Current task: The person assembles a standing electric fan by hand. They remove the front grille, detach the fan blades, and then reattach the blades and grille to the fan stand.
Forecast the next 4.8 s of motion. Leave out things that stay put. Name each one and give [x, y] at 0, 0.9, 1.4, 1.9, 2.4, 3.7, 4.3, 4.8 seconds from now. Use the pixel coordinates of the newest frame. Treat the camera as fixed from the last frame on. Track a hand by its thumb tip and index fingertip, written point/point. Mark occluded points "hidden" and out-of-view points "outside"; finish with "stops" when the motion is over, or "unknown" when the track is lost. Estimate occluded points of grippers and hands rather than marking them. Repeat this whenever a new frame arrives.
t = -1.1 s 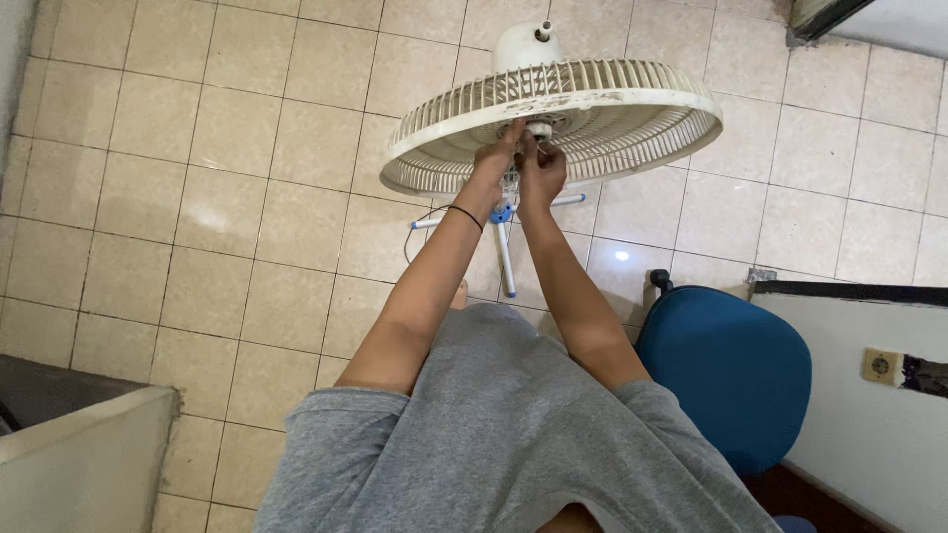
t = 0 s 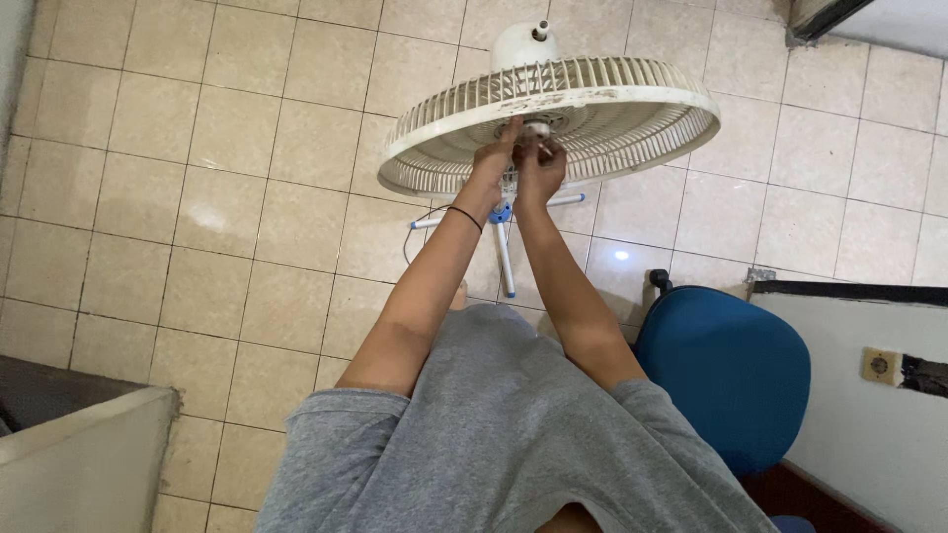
right hand: [533, 135]/[541, 139] [521, 138]/[548, 131] [543, 128]/[550, 135] [539, 126]/[528, 139] [524, 133]/[545, 136] [552, 132]/[521, 143] [548, 125]/[521, 139] [523, 130]/[541, 139]

